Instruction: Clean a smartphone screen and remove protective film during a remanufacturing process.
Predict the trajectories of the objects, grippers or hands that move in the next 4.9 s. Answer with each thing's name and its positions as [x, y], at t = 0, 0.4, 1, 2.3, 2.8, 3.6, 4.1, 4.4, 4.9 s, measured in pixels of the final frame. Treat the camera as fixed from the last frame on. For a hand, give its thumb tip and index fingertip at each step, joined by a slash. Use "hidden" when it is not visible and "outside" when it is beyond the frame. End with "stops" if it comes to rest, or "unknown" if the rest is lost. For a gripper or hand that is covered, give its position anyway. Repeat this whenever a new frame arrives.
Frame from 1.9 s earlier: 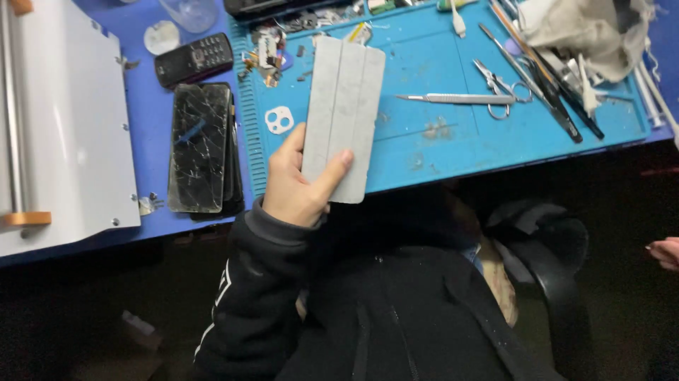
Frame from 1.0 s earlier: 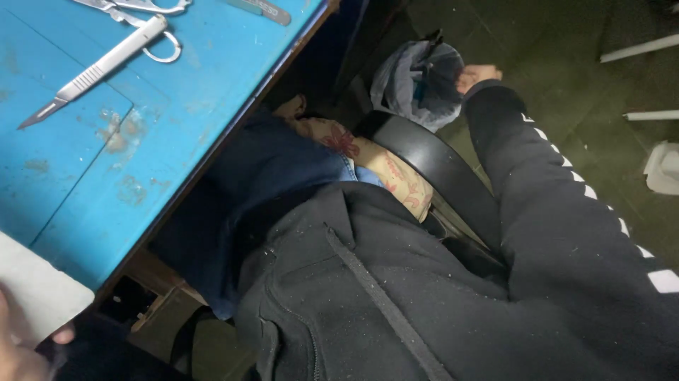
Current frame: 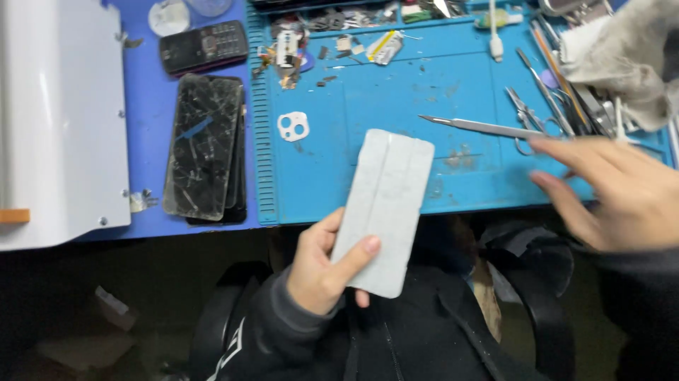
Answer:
grey phone-shaped film sheet: [383, 213] [379, 195] [390, 185] [379, 183] stops
small white plastic piece with holes: [293, 126] [293, 126] [295, 124] [436, 172] [402, 185] [393, 167] [379, 176] [389, 130] [384, 132]
steel scalpel: [483, 127] [477, 132] hidden [469, 133] stops
left hand: [372, 243]/[378, 213] [372, 273]/[382, 231] [360, 259]/[349, 251] [377, 234]/[392, 212] [377, 230]/[384, 216] [377, 227]/[381, 215] [377, 229]/[382, 215] [376, 233]/[383, 215] [377, 234]/[379, 228]
right hand: [543, 180]/[540, 147] [499, 143]/[492, 124] [300, 137]/[292, 109] [462, 184]/[435, 166] [423, 198]/[398, 182] [419, 148]/[399, 138] [405, 169]/[382, 156] [405, 169]/[381, 156] [401, 162]/[377, 148]

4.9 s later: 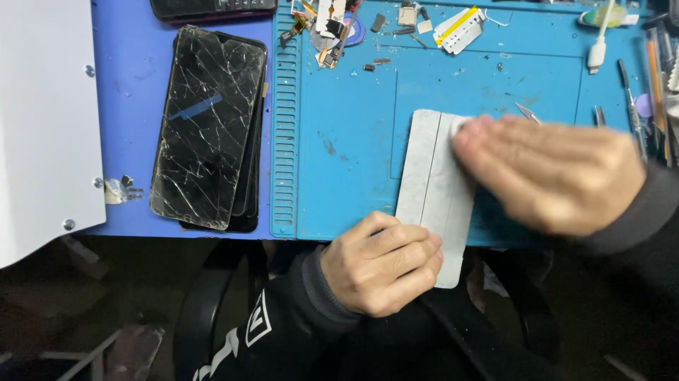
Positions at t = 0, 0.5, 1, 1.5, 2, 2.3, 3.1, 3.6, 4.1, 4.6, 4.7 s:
grey phone-shaped film sheet: [437, 198] [443, 201] [447, 197] [448, 200] [457, 204] [452, 207] [455, 205] [455, 199] [456, 201] [455, 209] [451, 203]
small white plastic piece with holes: [463, 131] [442, 160] [419, 204] [416, 190] [456, 121] [440, 142] [429, 156] [429, 186] [428, 187] [451, 147] [416, 181]
left hand: [427, 263]/[432, 257] [426, 263]/[431, 261] [423, 270]/[425, 267] [426, 269]/[432, 261] [441, 268]/[445, 261] [431, 267]/[448, 261] [431, 269]/[450, 258] [436, 268]/[451, 255] [432, 270]/[453, 256] [441, 273]/[452, 261] [435, 272]/[446, 260]
right hand: [480, 181]/[452, 155] [480, 180]/[455, 150] [464, 198]/[438, 171] [469, 200]/[433, 172] [483, 195]/[444, 153] [483, 189]/[446, 145] [470, 212]/[436, 172] [477, 212]/[442, 170] [480, 200]/[449, 154] [494, 188]/[462, 139] [466, 218]/[432, 181]

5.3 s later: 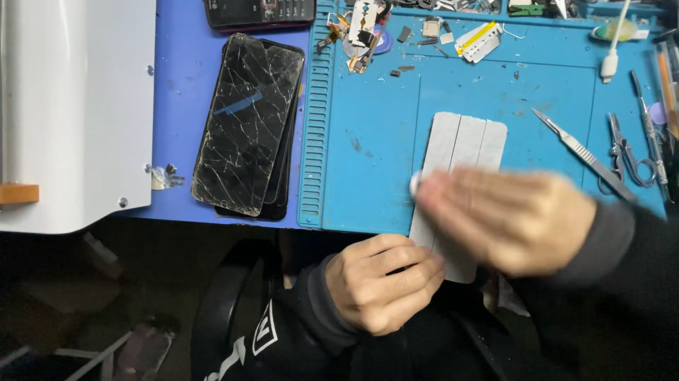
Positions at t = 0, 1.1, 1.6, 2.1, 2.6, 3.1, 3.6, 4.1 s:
grey phone-shaped film sheet: [457, 197] [451, 195] [457, 194] [458, 210] [458, 211] [458, 207] [458, 208] [462, 213]
small white plastic piece with holes: [419, 184] [457, 159] [456, 176] [457, 202] [451, 219] [450, 224] [453, 247] [457, 249]
left hand: [425, 284]/[433, 271] [418, 285]/[432, 268] [424, 283]/[439, 268] [431, 284]/[436, 284] stops
right hand: [451, 216]/[424, 192] [466, 221]/[440, 197] [478, 209]/[457, 183] [497, 234]/[469, 190] [502, 234]/[471, 197] [500, 234]/[474, 197] [505, 254]/[477, 219] [512, 261]/[483, 224]

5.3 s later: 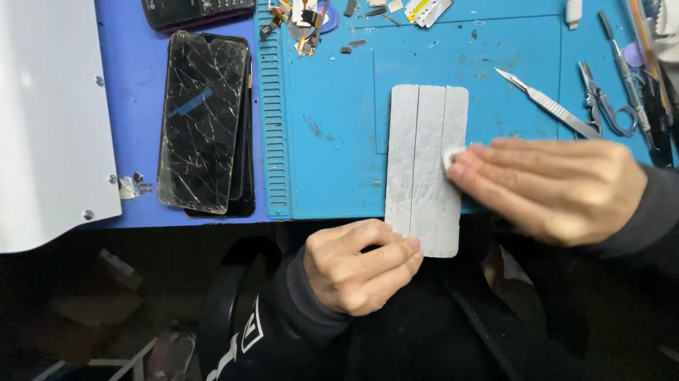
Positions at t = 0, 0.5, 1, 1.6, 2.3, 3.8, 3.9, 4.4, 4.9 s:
grey phone-shaped film sheet: [425, 170] [424, 173] [427, 173] [427, 181] [432, 181] [560, 200] [529, 207] [432, 217] [430, 209]
small white plastic piece with holes: [455, 161] [449, 205] [452, 183] [406, 220] [390, 177] hidden hidden hidden [454, 206]
left hand: [407, 257]/[413, 252] [405, 258]/[410, 253] [406, 262]/[411, 256] [401, 278]/[412, 261] [403, 269]/[408, 266] [429, 198]/[352, 108] [475, 227]/[419, 125] [429, 244]/[449, 225] [409, 245]/[436, 224]
right hand: [474, 228]/[446, 204] [483, 234]/[458, 202] [480, 241]/[451, 210] [456, 230]/[421, 199] [430, 211]/[397, 182] [577, 191]/[563, 142] [547, 211]/[542, 153] [563, 240]/[518, 193] [496, 235]/[462, 214]

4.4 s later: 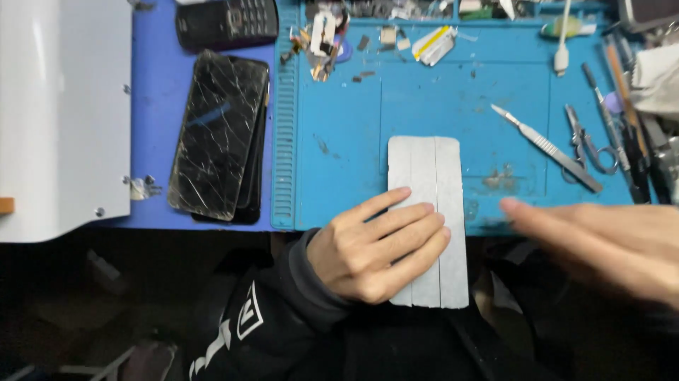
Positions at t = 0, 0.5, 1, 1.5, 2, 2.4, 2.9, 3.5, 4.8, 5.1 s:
small white plastic piece with holes: hidden [448, 215] [459, 174] [448, 187] [435, 202] [453, 167] [433, 194] [450, 161] [428, 190] [422, 202]
left hand: [424, 247]/[443, 230] [405, 251]/[431, 230] [411, 249]/[412, 245] [412, 254]/[421, 240] [409, 259]/[420, 242] [413, 257]/[417, 244] [410, 257]/[417, 243] [412, 258]/[419, 246] [407, 256]/[412, 244] [413, 251]/[413, 245]
right hand: [549, 252]/[508, 204] [487, 244]/[455, 223] [475, 226]/[453, 201] [493, 222]/[457, 190] [488, 217]/[450, 185] [487, 217]/[450, 186] [480, 211]/[447, 181] [489, 212]/[451, 180] [474, 212]/[441, 179] [472, 213]/[439, 179]

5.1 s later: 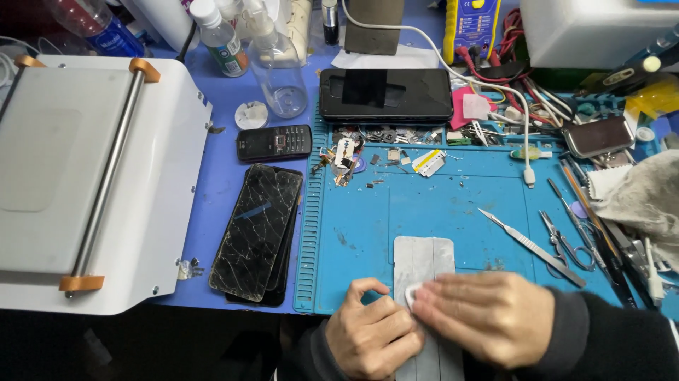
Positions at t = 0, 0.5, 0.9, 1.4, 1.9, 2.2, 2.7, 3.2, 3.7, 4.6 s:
small white plastic piece with holes: [415, 295] [416, 284] [417, 292] [413, 306] [414, 293] [422, 242] [419, 243] [423, 243] [418, 241] [410, 251]
left hand: [411, 342]/[411, 337] [411, 342]/[410, 336] [411, 349]/[410, 339] [411, 346]/[407, 342] [410, 344]/[408, 339] [410, 345]/[411, 338] [409, 349]/[414, 338] [401, 346]/[412, 332] [394, 340]/[402, 325] [395, 343]/[403, 327]
right hand: [458, 305]/[426, 275] [458, 304]/[426, 276] [459, 306]/[427, 277] [456, 311]/[427, 283] [452, 308]/[423, 284] [450, 292]/[421, 265] [446, 296]/[418, 268] [449, 294]/[419, 267] [440, 291]/[414, 266] [437, 291]/[410, 265]

